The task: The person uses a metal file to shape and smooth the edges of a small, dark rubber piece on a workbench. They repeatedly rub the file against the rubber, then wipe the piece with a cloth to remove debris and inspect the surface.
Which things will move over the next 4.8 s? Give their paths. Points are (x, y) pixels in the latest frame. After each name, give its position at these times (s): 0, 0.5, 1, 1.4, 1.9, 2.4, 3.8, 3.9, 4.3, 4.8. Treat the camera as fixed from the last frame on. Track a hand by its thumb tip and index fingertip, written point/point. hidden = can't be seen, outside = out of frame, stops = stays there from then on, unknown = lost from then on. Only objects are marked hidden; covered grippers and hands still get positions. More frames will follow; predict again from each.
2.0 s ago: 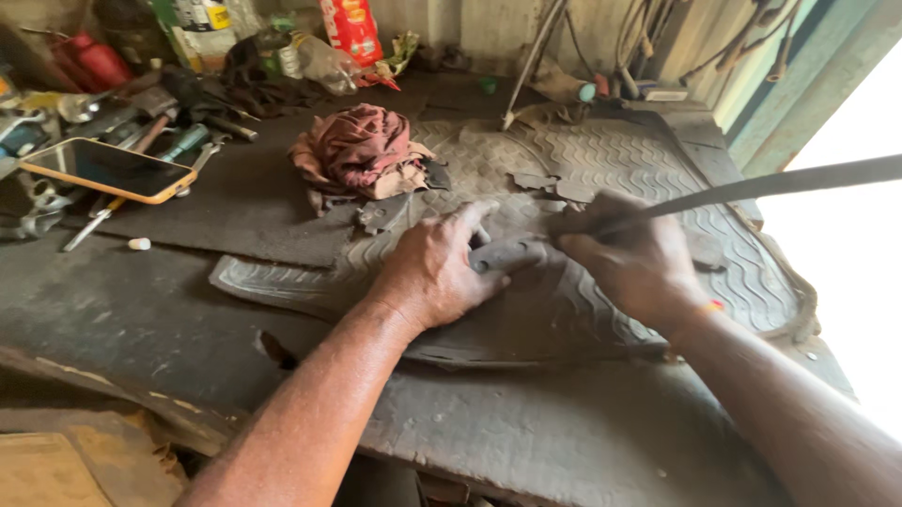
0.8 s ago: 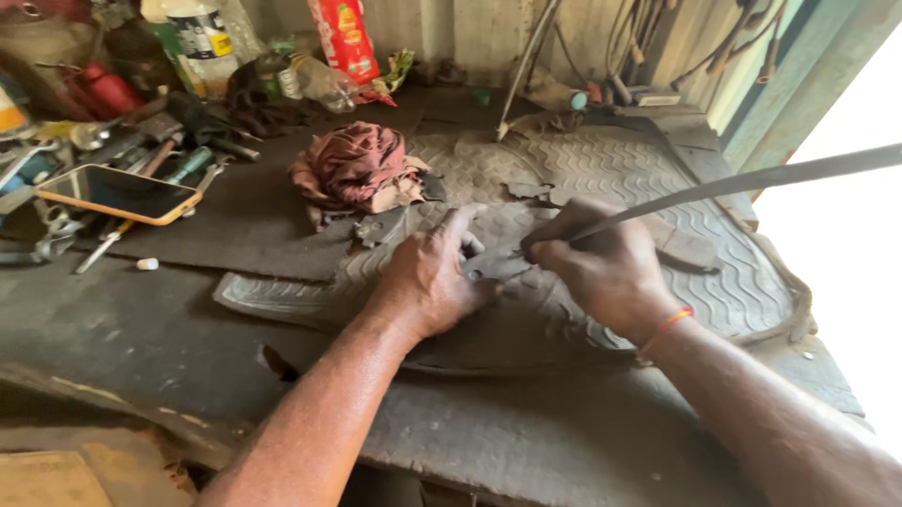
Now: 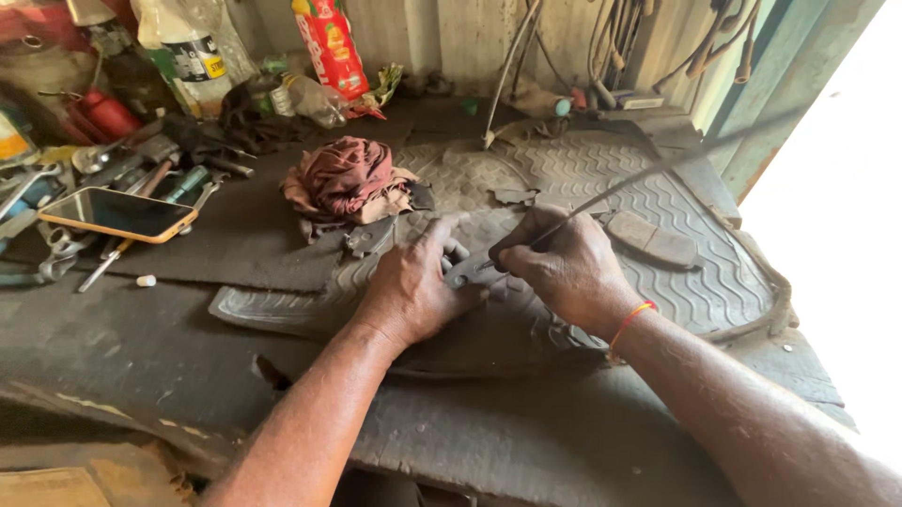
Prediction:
dark curved brake pad with holes: (479, 270) (465, 269) (464, 274) (461, 275) (463, 277) (459, 273) (494, 274) stops
long flat metal file blade: (662, 166) (655, 228) (612, 222) (594, 231) (610, 222) (619, 240) (668, 190) (650, 203) (655, 207) (660, 221)
left hand: (491, 293)/(465, 219) (446, 301)/(439, 267) (434, 298)/(439, 273) (428, 297)/(432, 274) (432, 297)/(437, 274) (441, 296)/(436, 277) (480, 241)/(464, 227) (477, 241)/(463, 232) (476, 244)/(460, 236) (475, 246)/(458, 238)
right hand: (510, 260)/(513, 257) (492, 293)/(487, 281) (478, 297)/(472, 289) (479, 300)/(470, 290) (476, 296)/(471, 286) (468, 298)/(458, 285) (561, 231)/(554, 225) (557, 251)/(550, 244) (555, 279)/(541, 274) (531, 286)/(522, 275)

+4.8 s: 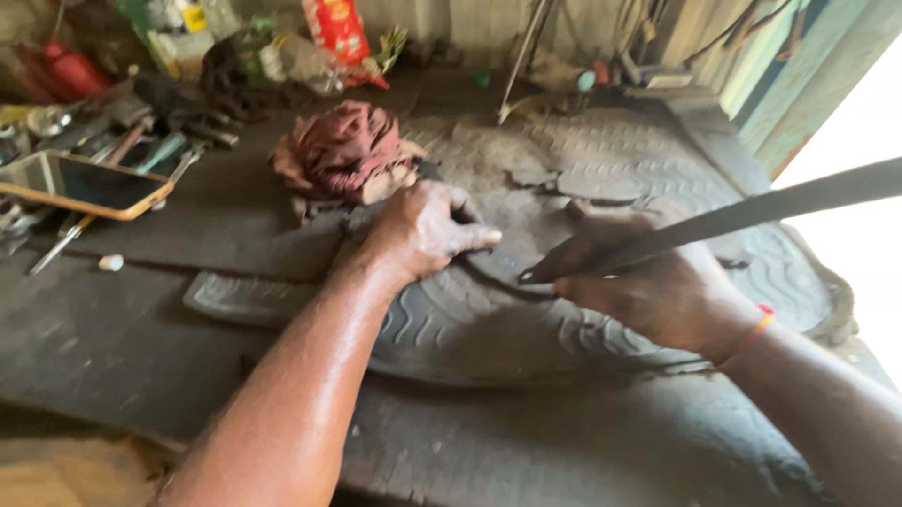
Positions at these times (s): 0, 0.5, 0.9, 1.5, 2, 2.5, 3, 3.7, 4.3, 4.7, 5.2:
long flat metal file blade: (733, 217) (735, 194) (702, 209) (744, 199) (753, 201) (729, 169) (724, 151) (755, 139) (698, 116) (642, 120) (641, 115)
left hand: (494, 237)/(473, 228) (491, 234)/(476, 226) (483, 236)/(468, 228) (483, 234)/(475, 228) (477, 233)/(471, 223) (475, 233)/(479, 222) (462, 241)/(475, 228) (469, 236)/(480, 224) (497, 262)/(494, 223) (503, 295)/(507, 236) (503, 292)/(505, 234)
right hand: (568, 288)/(555, 274) (558, 290)/(548, 269) (537, 297)/(526, 282) (586, 270)/(574, 261) (573, 257)/(561, 246) (552, 259)/(540, 244) (543, 257)/(536, 245) (566, 259)/(569, 256) (573, 249)/(572, 234) (572, 250)/(571, 241) (565, 255)/(567, 247)

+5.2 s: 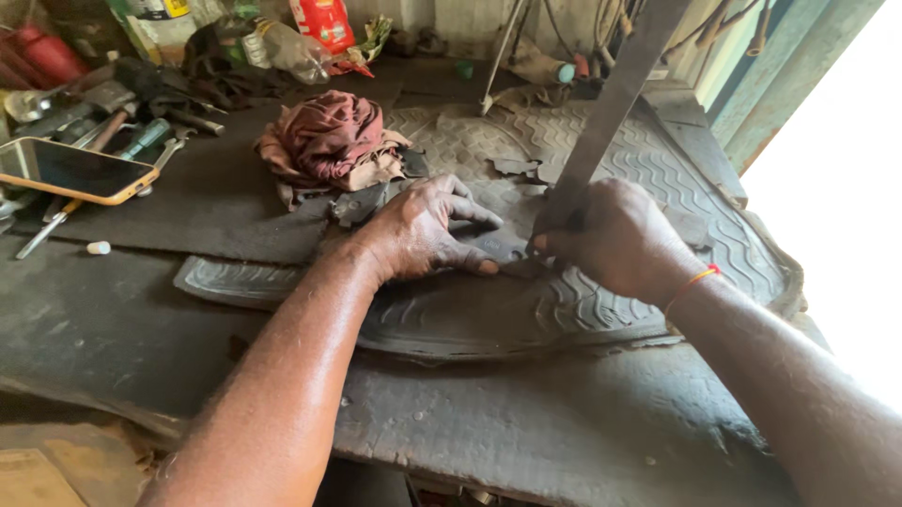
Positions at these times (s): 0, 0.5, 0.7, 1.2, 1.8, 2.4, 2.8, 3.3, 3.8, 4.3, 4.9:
long flat metal file blade: (612, 110) (602, 119) (606, 118) (603, 119) (588, 125) (581, 135) (583, 133) (597, 116) (597, 109) (582, 124) (643, 104)
left hand: (486, 277)/(488, 222) (488, 269)/(487, 220) (487, 271)/(489, 222) (487, 267)/(489, 220) (487, 268)/(489, 219) (486, 264)/(488, 216) (488, 265)/(490, 218) (491, 274)/(494, 221) (506, 278)/(504, 231) (503, 278)/(496, 232) (500, 284)/(500, 237)
right hand: (543, 241)/(545, 234) (548, 243)/(547, 236) (549, 241)/(553, 233) (547, 239)/(546, 227) (547, 238)/(554, 233) (543, 232)/(548, 224) (546, 228)/(547, 222) (545, 238)/(548, 229) (541, 238)/(545, 234) (548, 250)/(544, 239) (557, 227)/(557, 219)

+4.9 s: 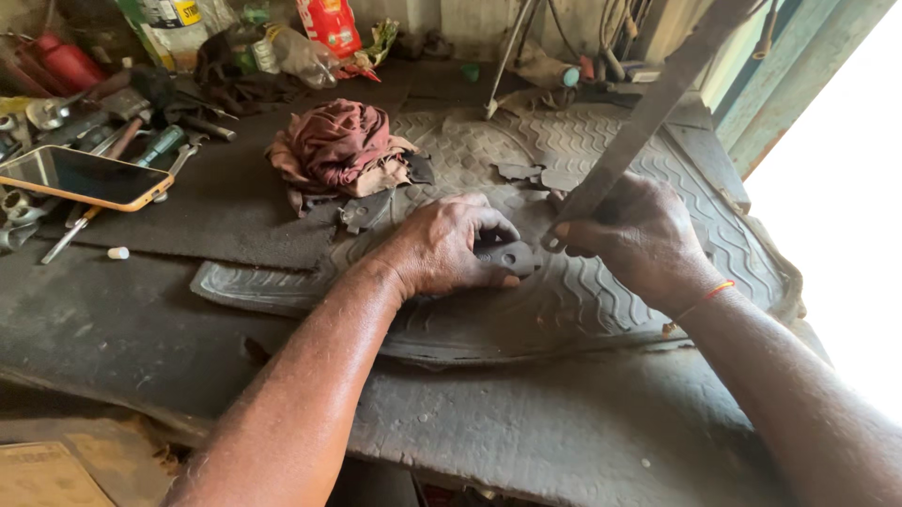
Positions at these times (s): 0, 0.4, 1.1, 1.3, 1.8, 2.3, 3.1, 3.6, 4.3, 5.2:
dark curved brake pad with holes: (502, 259) (501, 262) (504, 254) (510, 258) (504, 266) (503, 268) (505, 269) (500, 268) (482, 265) (488, 275)
long flat metal file blade: (653, 110) (726, 140) (674, 151) (691, 162) (688, 163) (669, 167) (667, 160) (651, 172) (623, 192) (617, 166)
left hand: (506, 288)/(506, 241) (496, 290)/(509, 241) (509, 289)/(516, 239) (504, 294)/(512, 211) (473, 292)/(470, 250) (476, 292)/(474, 249) (480, 294)/(481, 248) (467, 291)/(466, 247) stops
right hand: (564, 233)/(563, 224) (580, 225)/(574, 216) (541, 232)/(536, 217) (571, 205)/(569, 198) (531, 237)/(531, 219) (522, 237)/(525, 222) (525, 238)/(528, 222) (506, 243)/(508, 229) (489, 252)/(490, 239) (503, 264)/(498, 252)

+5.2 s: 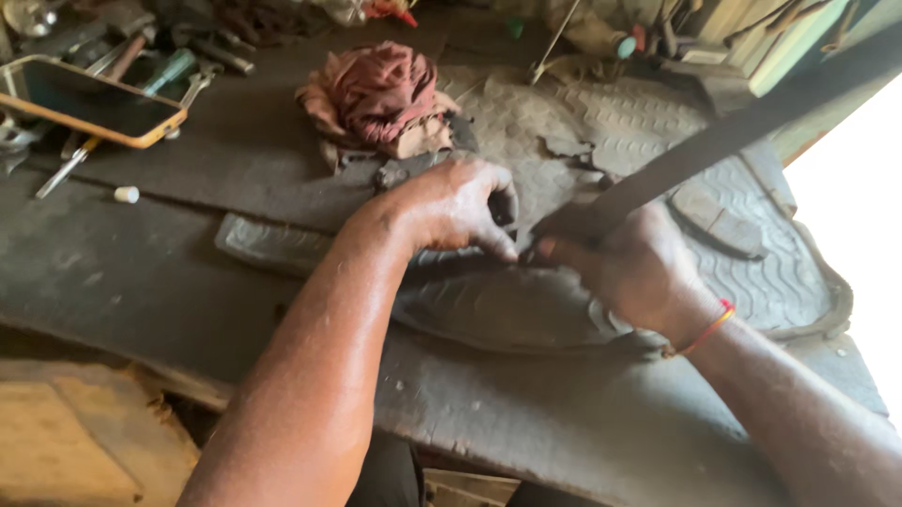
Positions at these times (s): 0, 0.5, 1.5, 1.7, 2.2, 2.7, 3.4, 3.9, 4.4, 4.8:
dark curved brake pad with holes: (530, 248) (556, 238) (551, 233) (548, 234) (548, 232) (548, 232) (548, 232) (548, 232) hidden hidden
long flat metal file blade: (712, 144) (760, 127) (735, 112) (738, 99) (733, 66) (668, 119) (700, 157) (740, 204) stops
crumpled red cloth: (378, 100) (378, 100) (378, 100) (378, 100) (378, 100) (375, 82) (615, 126) (521, 272) (635, 166) (657, 148)
left hand: (505, 261)/(503, 216) (508, 263)/(515, 223) (505, 255)/(510, 217) (509, 241)/(513, 200) (380, 42)/(362, 26) (364, 97)/(341, 68) (683, 154)/(701, 115) outside outside (523, 58)/(624, 21)
right hand: (556, 239)/(549, 225) (623, 222)/(615, 220) (606, 213)/(604, 216) (605, 209)/(600, 210) (666, 211)/(668, 207) (671, 217)/(674, 217) (847, 73)/(703, 85) (483, 322)/(497, 162) (664, 149)/(704, 89) (672, 137)/(702, 73)

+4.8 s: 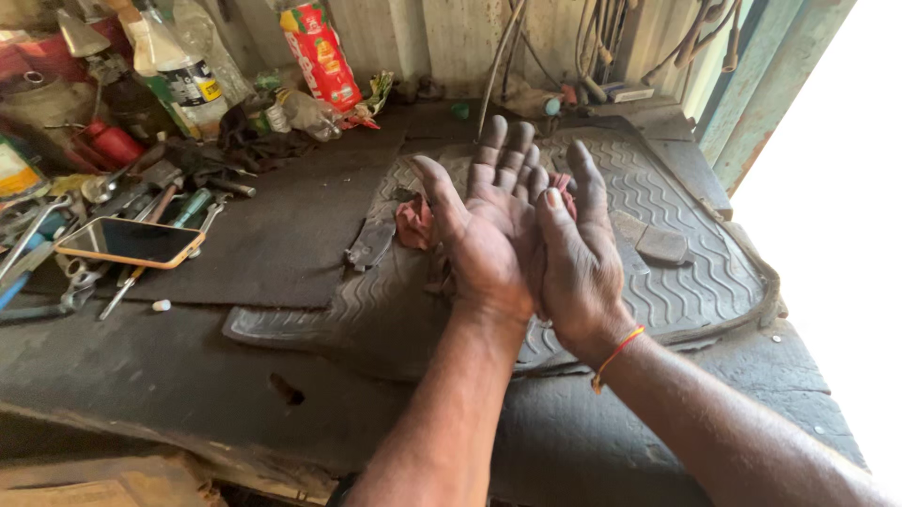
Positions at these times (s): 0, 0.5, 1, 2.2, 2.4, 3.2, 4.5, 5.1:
dark curved brake pad with holes: hidden hidden (493, 288) (384, 226) (394, 241) (415, 250) (443, 276) (439, 274)
crumpled red cloth: (552, 204) (554, 202) (530, 233) (447, 265) (477, 336) (543, 360) (485, 232) (519, 304)
left hand: (416, 171)/(503, 121) (377, 216)/(482, 182) (488, 316)/(467, 275) (379, 235)/(356, 242) (389, 242)/(367, 245) (407, 244)/(392, 245) (408, 256)/(409, 250) (406, 247)/(401, 237)
right hand: (549, 197)/(573, 144) (619, 140)/(602, 121) (520, 222)/(528, 179) (451, 320)/(433, 279) (502, 391)/(470, 348) (545, 358)/(506, 332) (509, 271)/(508, 226) (527, 330)/(512, 314)

